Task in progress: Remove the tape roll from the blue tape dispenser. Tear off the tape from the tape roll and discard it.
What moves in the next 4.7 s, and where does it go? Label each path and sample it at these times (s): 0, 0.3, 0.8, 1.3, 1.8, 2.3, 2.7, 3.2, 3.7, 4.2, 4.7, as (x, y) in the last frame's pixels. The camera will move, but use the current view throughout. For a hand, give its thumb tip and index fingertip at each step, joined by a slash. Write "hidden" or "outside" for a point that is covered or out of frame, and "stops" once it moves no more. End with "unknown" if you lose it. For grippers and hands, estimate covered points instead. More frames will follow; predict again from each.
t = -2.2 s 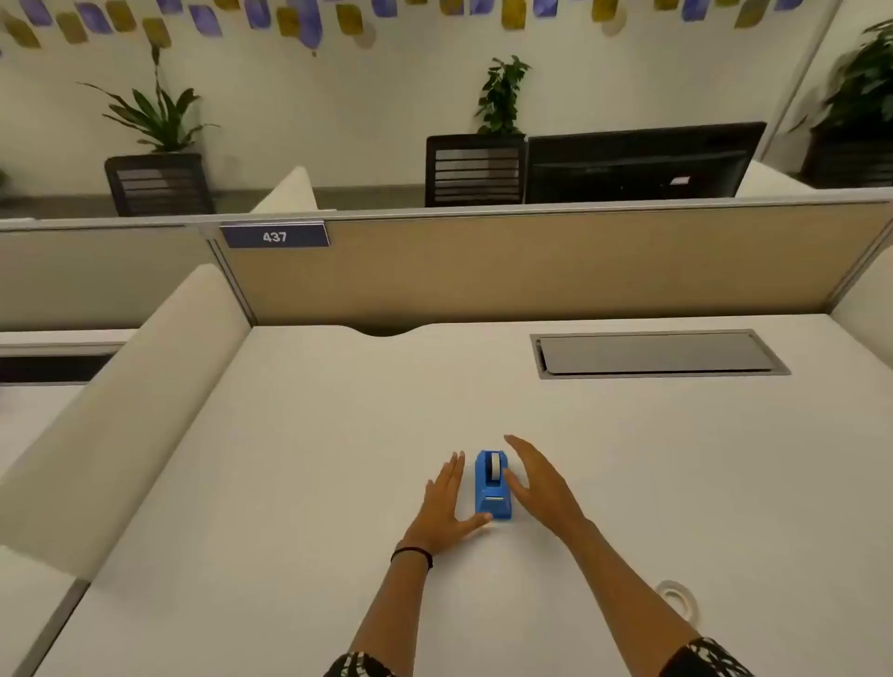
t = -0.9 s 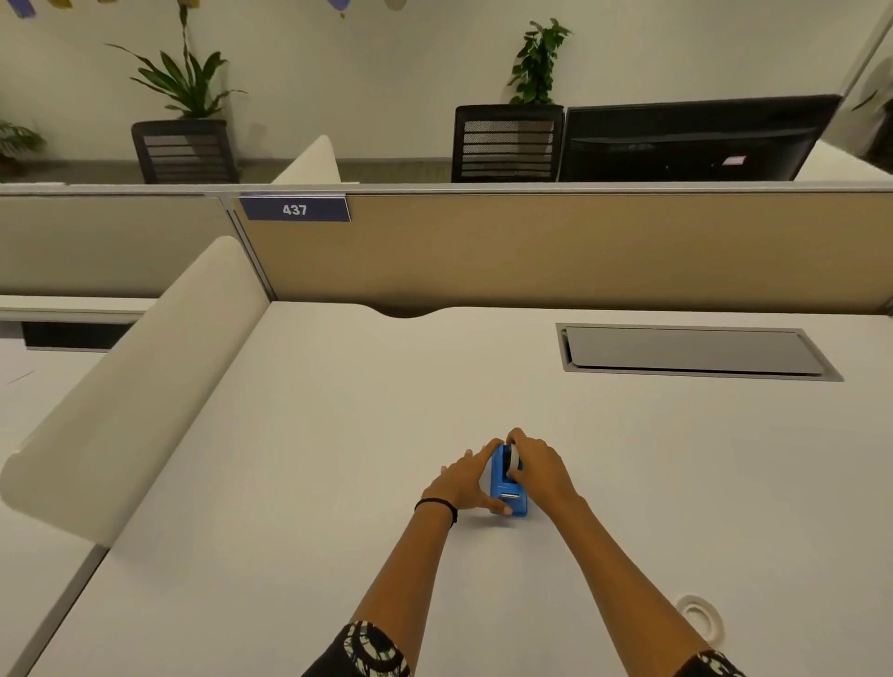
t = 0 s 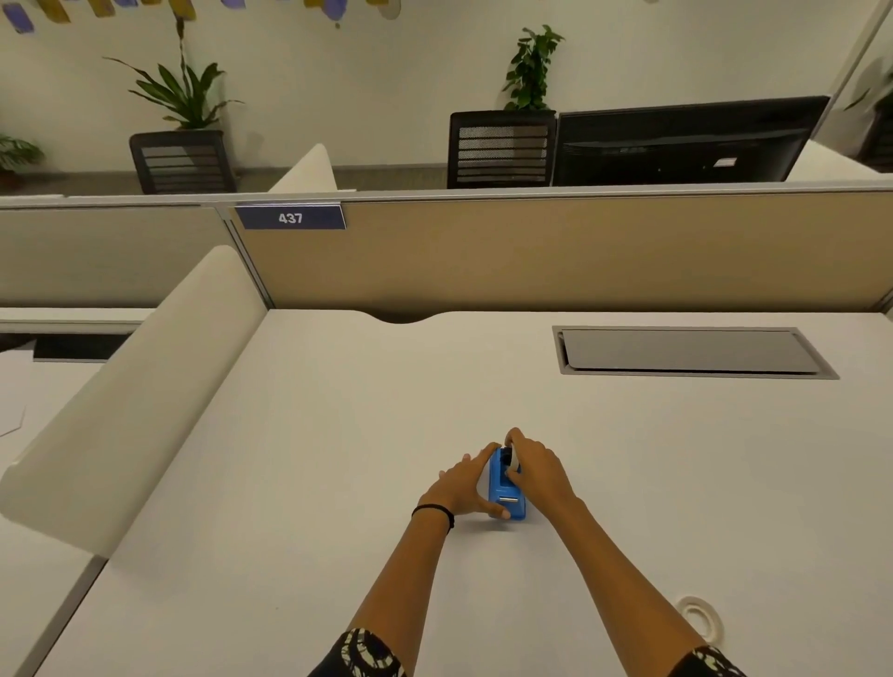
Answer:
small, nearly used-up tape roll: (513, 458) (513, 462) (557, 467) (563, 489) (551, 521) (539, 522) (535, 528) (534, 530) (532, 542) (529, 535) (518, 527)
black tape spool core: hidden (512, 462) (557, 467) (563, 487) (558, 516) (548, 518) (544, 523) (554, 511) (538, 520) (542, 529) (530, 523)
left hand: (511, 515)/(493, 445) (511, 515)/(494, 444) (497, 476)/(480, 444) (516, 485)/(531, 488) (543, 516)/(551, 513) (529, 516)/(545, 518) (523, 522)/(538, 525) (529, 523)/(522, 505) (516, 520)/(524, 510) (521, 515)/(530, 509) (506, 512)/(534, 515)
right hand: (501, 465)/(509, 447) (507, 473)/(510, 450) (539, 481)/(549, 448) (550, 494)/(563, 474) (552, 519)/(555, 495) (545, 524)/(543, 504) (542, 532)/(539, 513) (552, 521)/(550, 503) (535, 525)/(531, 510) (516, 537)/(516, 509) (510, 536)/(507, 504)

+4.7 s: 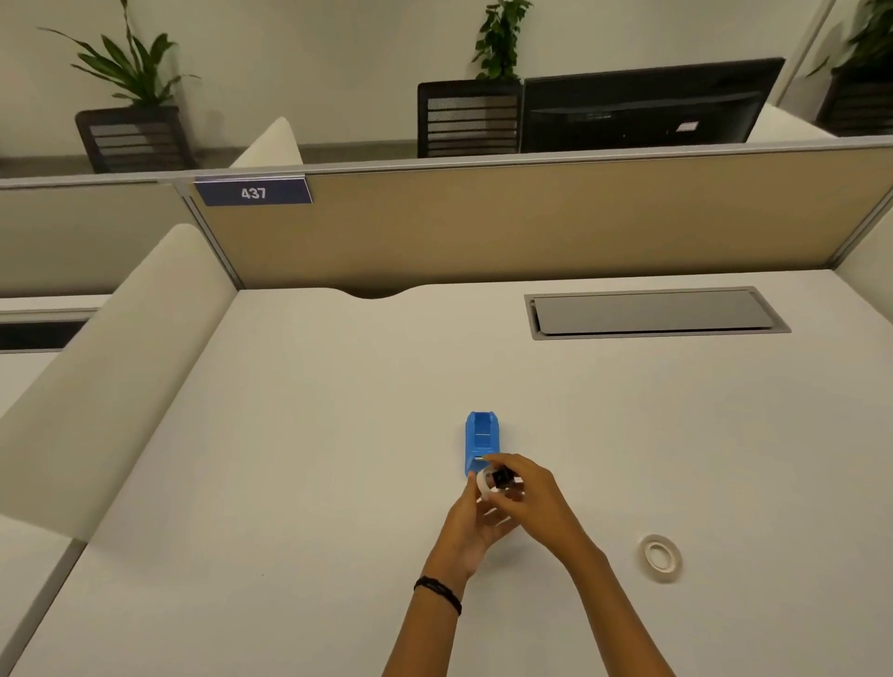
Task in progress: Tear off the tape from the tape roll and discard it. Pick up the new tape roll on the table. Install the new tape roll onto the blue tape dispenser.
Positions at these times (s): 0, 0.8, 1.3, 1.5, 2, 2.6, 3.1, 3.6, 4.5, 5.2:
small, nearly used-up tape roll: (491, 482) (518, 465) (586, 417) (580, 403) (597, 401) stops
black tape spool core: (502, 477) (491, 501) (486, 493) (488, 492) (481, 490) (498, 500) (511, 525) (504, 518) hidden (495, 482)
larger, full tape roll: (660, 557) (660, 557) (660, 557) (660, 557) (660, 557) (660, 557) (657, 558) (601, 526) (536, 497) (517, 488)
left hand: (480, 469)/(507, 470) (493, 480)/(511, 483) (499, 491)/(504, 484) (500, 489)/(503, 482) (497, 483)/(502, 480) (513, 496)/(517, 486) (519, 514)/(524, 505) (517, 508)/(521, 499) (524, 502)/(527, 490) (491, 476)/(498, 468)
right hand: (484, 490)/(481, 461) (506, 475)/(509, 447) (579, 425)/(578, 412) (598, 416)/(587, 408) (630, 433)/(609, 417) (661, 513)/(647, 507) (648, 570)/(645, 539) (592, 518)/(592, 507) (533, 486)/(537, 474) (516, 470)/(511, 470)

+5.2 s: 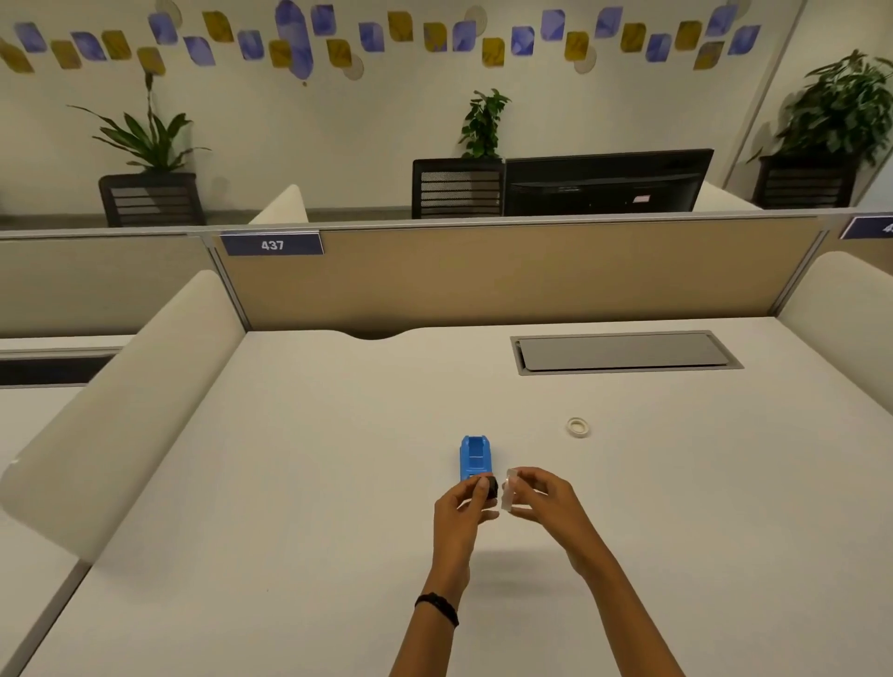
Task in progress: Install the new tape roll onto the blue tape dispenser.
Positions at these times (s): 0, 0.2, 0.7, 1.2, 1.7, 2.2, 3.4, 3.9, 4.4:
black tape spool core: (490, 487) (492, 483) (498, 484) (504, 486) (491, 489) hidden (481, 439) hidden hidden
larger, full tape roll: (509, 490) (503, 485) (495, 487) (499, 487) (486, 491) (485, 502) (479, 442) (478, 448) (478, 451)
left hand: (486, 480)/(492, 476) (486, 475)/(491, 469) (489, 475)/(492, 466) (490, 477)/(497, 468) (481, 483)/(487, 476) (477, 492)/(478, 483) (463, 478)/(461, 436) (483, 490)/(461, 437) (485, 481)/(465, 436)
right hand: (508, 474)/(503, 474) (500, 469)/(495, 469) (495, 466)/(488, 469) (499, 464)/(491, 477) (486, 495)/(489, 468) (474, 509)/(470, 475) (473, 452)/(473, 425) (474, 451)/(472, 432) (472, 456)/(470, 437)

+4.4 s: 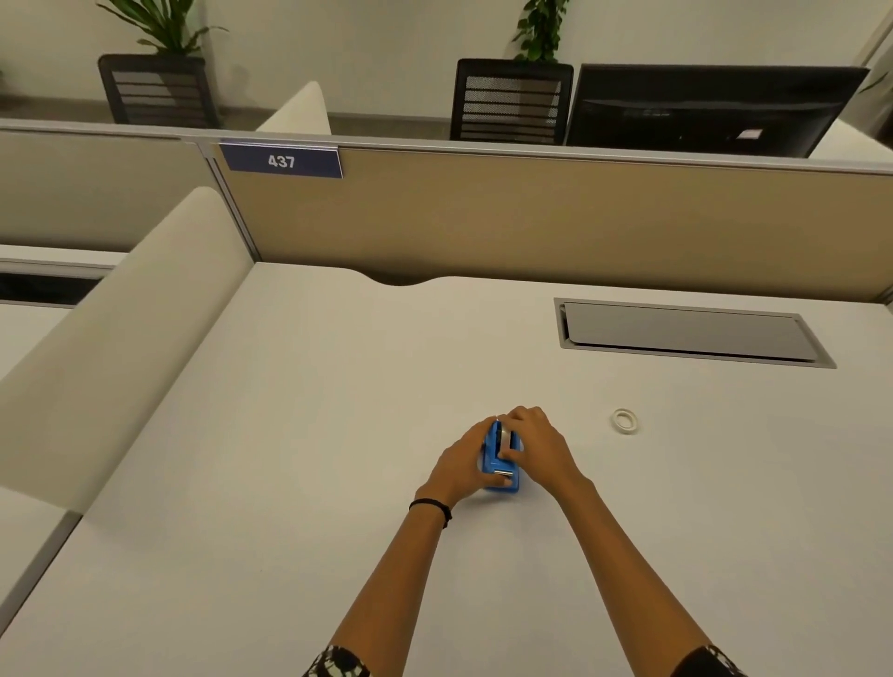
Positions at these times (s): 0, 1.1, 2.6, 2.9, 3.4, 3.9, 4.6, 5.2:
right hand: (499, 446)/(499, 422) (508, 421)/(512, 426) (509, 436)/(504, 423) (508, 438)/(505, 423) (511, 434)/(507, 432) (513, 440)/(509, 430) stops

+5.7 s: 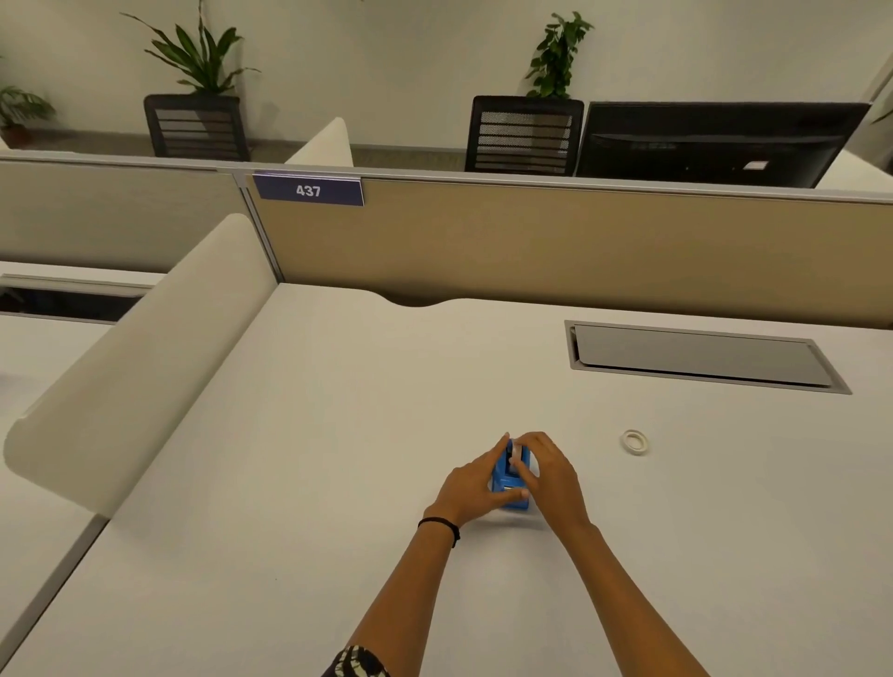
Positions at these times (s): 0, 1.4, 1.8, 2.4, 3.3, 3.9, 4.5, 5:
left hand: (527, 489)/(505, 433) (516, 462)/(503, 429) (521, 457)/(501, 426) (515, 458)/(500, 427) stops

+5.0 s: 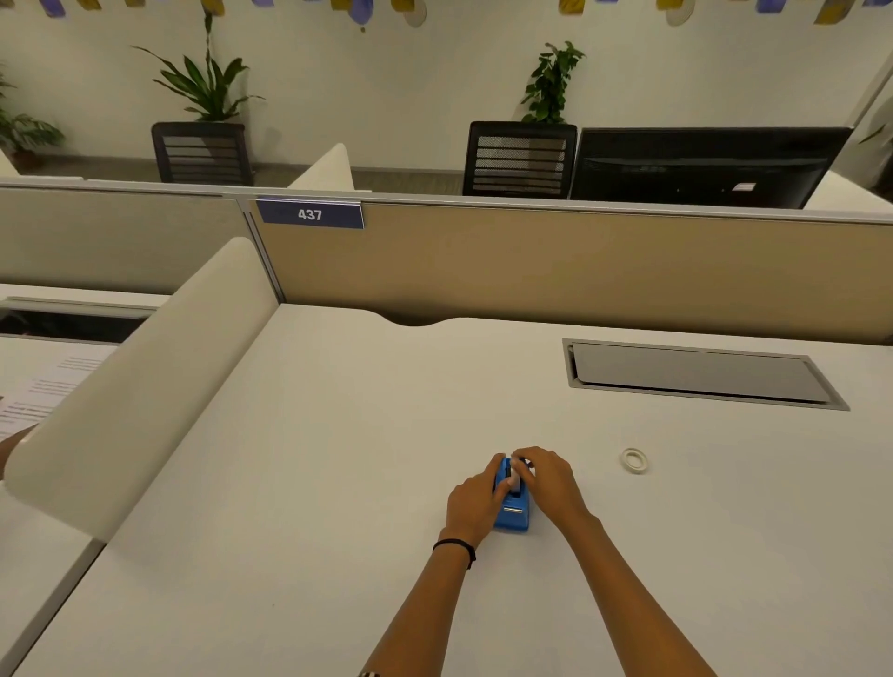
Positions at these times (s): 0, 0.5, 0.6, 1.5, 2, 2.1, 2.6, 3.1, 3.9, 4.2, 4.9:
left hand: (510, 473)/(498, 448) (514, 473)/(501, 448) (515, 474)/(501, 449) (519, 476)/(501, 450) (519, 479)/(500, 451) (517, 481)/(500, 451) (521, 479)/(500, 450) (520, 480)/(500, 450) (510, 530)/(499, 454) stops
right hand: (516, 458)/(513, 459) (514, 466)/(517, 465) (515, 466)/(516, 465) (524, 467)/(518, 459) (516, 460)/(518, 459) (516, 460)/(520, 462) (525, 450)/(521, 459) (530, 446)/(524, 453) (524, 451)/(522, 461) (520, 456)/(519, 465) (520, 489)/(515, 481)

